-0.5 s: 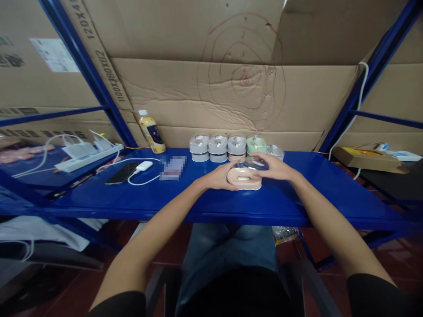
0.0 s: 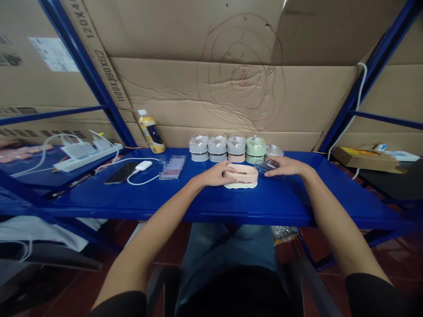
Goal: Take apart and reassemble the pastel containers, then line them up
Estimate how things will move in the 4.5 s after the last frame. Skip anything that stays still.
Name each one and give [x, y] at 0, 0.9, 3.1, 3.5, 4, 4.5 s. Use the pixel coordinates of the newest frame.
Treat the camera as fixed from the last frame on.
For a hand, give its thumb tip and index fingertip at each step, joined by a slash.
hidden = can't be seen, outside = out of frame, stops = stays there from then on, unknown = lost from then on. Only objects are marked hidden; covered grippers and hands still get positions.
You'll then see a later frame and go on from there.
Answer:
pink soap container: [241, 176] [223, 163] [299, 171] [288, 153] stops
gray soap container: [274, 152] [274, 152] [274, 152] [274, 152] [273, 154] [282, 167]
left hand: [236, 181]/[239, 175] [220, 173]/[217, 167] [239, 190]/[237, 165] [238, 190]/[237, 167] [237, 189]/[238, 170] [236, 189]/[238, 173]
right hand: [265, 176]/[263, 164] [268, 186]/[262, 165] [289, 170]/[297, 165] [286, 152]/[296, 149] [273, 159]/[277, 144] [266, 159]/[281, 154]

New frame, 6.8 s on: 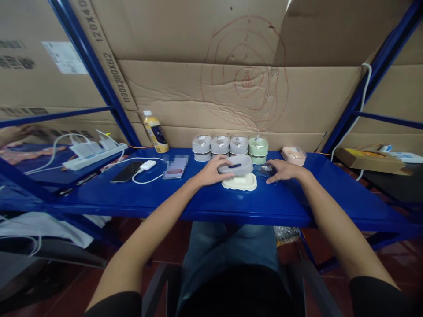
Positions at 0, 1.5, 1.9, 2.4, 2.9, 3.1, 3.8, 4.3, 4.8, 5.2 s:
gray soap container: [237, 166] [261, 177] [279, 161] [277, 159] [273, 152] stops
green soap container: [258, 146] [258, 146] [258, 146] [258, 146] [265, 140] [249, 165] [241, 176] [238, 165] [234, 164] [240, 176]
clear plastic lid: hidden hidden hidden hidden hidden hidden [242, 167] [262, 154] [261, 156] [261, 157]
left hand: [233, 176]/[232, 166] [237, 186]/[234, 161] [237, 183]/[234, 162] [237, 184]/[234, 164] [237, 178]/[233, 159] [234, 176]/[235, 158] [239, 192]/[239, 158] [234, 174]/[235, 171] [231, 172]/[230, 171] [237, 187]/[238, 178]
right hand: [267, 183]/[264, 166] [269, 191]/[262, 169] [278, 167]/[282, 157] [259, 157]/[264, 139] [262, 147]/[267, 134] [260, 170]/[251, 154] [243, 182]/[238, 159] [260, 156]/[259, 150] [258, 159]/[256, 155] [257, 159]/[256, 157]

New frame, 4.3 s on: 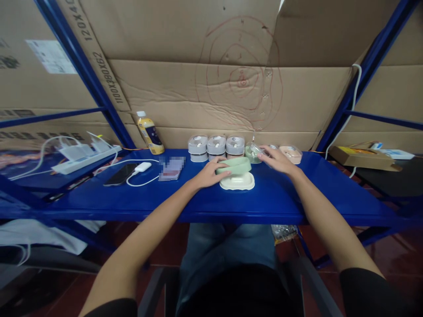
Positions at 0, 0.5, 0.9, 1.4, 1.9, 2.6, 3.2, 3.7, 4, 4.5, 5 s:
green soap container: [235, 166] [231, 164] [237, 176] [236, 176] [236, 176] [289, 145] [294, 146] stops
gray soap container: [235, 145] [235, 145] [235, 145] [235, 145] [235, 145] [235, 145] [233, 146] [242, 152] [235, 171] stops
clear plastic lid: [258, 153] [258, 156] [257, 156] [239, 172] hidden hidden hidden hidden hidden hidden hidden
clear plastic lid: hidden hidden hidden hidden hidden hidden hidden hidden hidden [236, 172] [258, 154]
left hand: [231, 174]/[232, 171] [228, 172]/[227, 171] [234, 187]/[235, 178] [237, 191]/[233, 160] [236, 189]/[232, 160] [230, 171]/[226, 156] [230, 173]/[227, 158] [226, 166]/[223, 154] [226, 180]/[229, 161] [238, 192]/[236, 160] [234, 181]/[237, 175]
right hand: [257, 155]/[256, 149] [254, 158]/[253, 155] [254, 159]/[253, 156] [238, 187]/[233, 164] [242, 191]/[233, 165] [282, 149]/[301, 141] [236, 158]/[236, 138] [249, 163]/[245, 144] [248, 182]/[233, 161] [237, 191]/[229, 164] [252, 157]/[253, 151]

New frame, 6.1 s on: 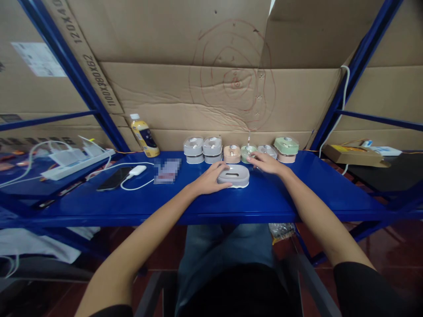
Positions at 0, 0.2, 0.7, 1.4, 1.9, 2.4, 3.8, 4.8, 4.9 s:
gray soap container: [233, 175] [233, 176] [230, 176] [263, 142] [264, 146] stops
gray soap container: [212, 146] [212, 146] [212, 146] [212, 146] [214, 147] [213, 146] [234, 178] [229, 172] [232, 177]
clear plastic lid: [252, 157] [243, 162] [232, 173] hidden hidden hidden hidden hidden hidden
left hand: [232, 186]/[231, 171] [233, 188]/[230, 163] [233, 188]/[230, 163] [227, 173]/[222, 158] [221, 165]/[220, 149] [215, 155]/[218, 144] [231, 188]/[234, 177] [225, 178]/[227, 169] [229, 185]/[231, 172]
right hand: [245, 158]/[247, 159] [240, 171]/[238, 158] [232, 189]/[225, 165] [259, 145]/[271, 136] [257, 144]/[270, 138] [277, 132]/[276, 134] [245, 155]/[245, 153] [252, 149]/[246, 155] [249, 151]/[245, 152]

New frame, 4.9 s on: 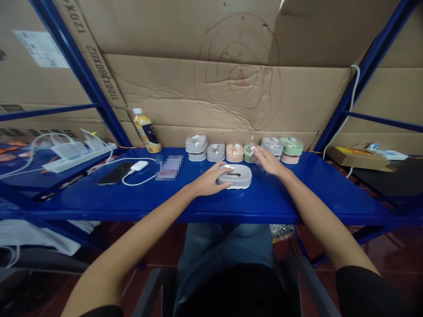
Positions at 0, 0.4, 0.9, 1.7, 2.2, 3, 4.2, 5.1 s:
gray soap container: [235, 176] [233, 176] [229, 175] [232, 173] [251, 143] stops
gray soap container: [216, 152] [216, 152] [216, 152] [216, 152] [216, 152] [215, 165] [234, 172] [233, 174]
clear plastic lid: [255, 157] [235, 167] hidden hidden hidden hidden hidden hidden
left hand: [231, 184]/[234, 171] [233, 191]/[227, 160] [232, 191]/[230, 163] [226, 182]/[223, 158] [221, 172]/[220, 161] [222, 174]/[214, 164] [227, 181]/[231, 175] [226, 184]/[229, 177]
right hand: [253, 150]/[248, 151] [228, 177]/[231, 159] [223, 185]/[226, 164] [238, 184]/[232, 161] [245, 147]/[257, 137] [242, 148]/[250, 144] [246, 157]/[250, 148] [248, 153]/[250, 144]

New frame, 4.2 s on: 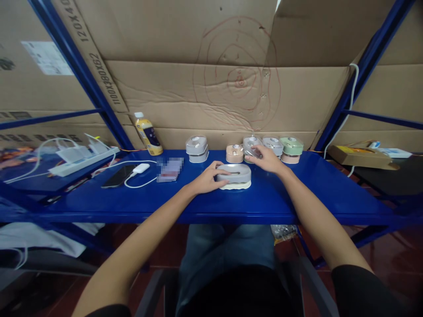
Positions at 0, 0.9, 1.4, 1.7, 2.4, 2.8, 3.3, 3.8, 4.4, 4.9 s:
gray soap container: [234, 173] [233, 175] [231, 175] [231, 175] [218, 153] [231, 144] stops
gray soap container: [196, 145] [196, 145] [196, 145] [196, 145] [196, 145] [196, 145] [196, 145] [195, 140] [234, 174] [233, 170]
clear plastic lid: [254, 153] [253, 150] [233, 172] hidden hidden hidden hidden hidden hidden hidden
clear plastic lid: hidden hidden hidden hidden hidden hidden hidden hidden [234, 168] [254, 155]
left hand: [228, 182]/[231, 176] [227, 185]/[229, 178] [231, 189]/[227, 162] [231, 189]/[229, 165] [219, 161]/[210, 146] [237, 146]/[223, 139] [224, 141]/[215, 136] [203, 145]/[190, 134] [232, 188]/[232, 156] [227, 176]/[229, 173]
right hand: [246, 158]/[249, 149] [248, 154]/[250, 145] [232, 186]/[226, 166] [231, 186]/[224, 166] [269, 134]/[259, 141] [268, 135]/[260, 145] [265, 136]/[255, 145] [263, 137]/[255, 147] [234, 185]/[228, 159] [248, 159]/[251, 152]

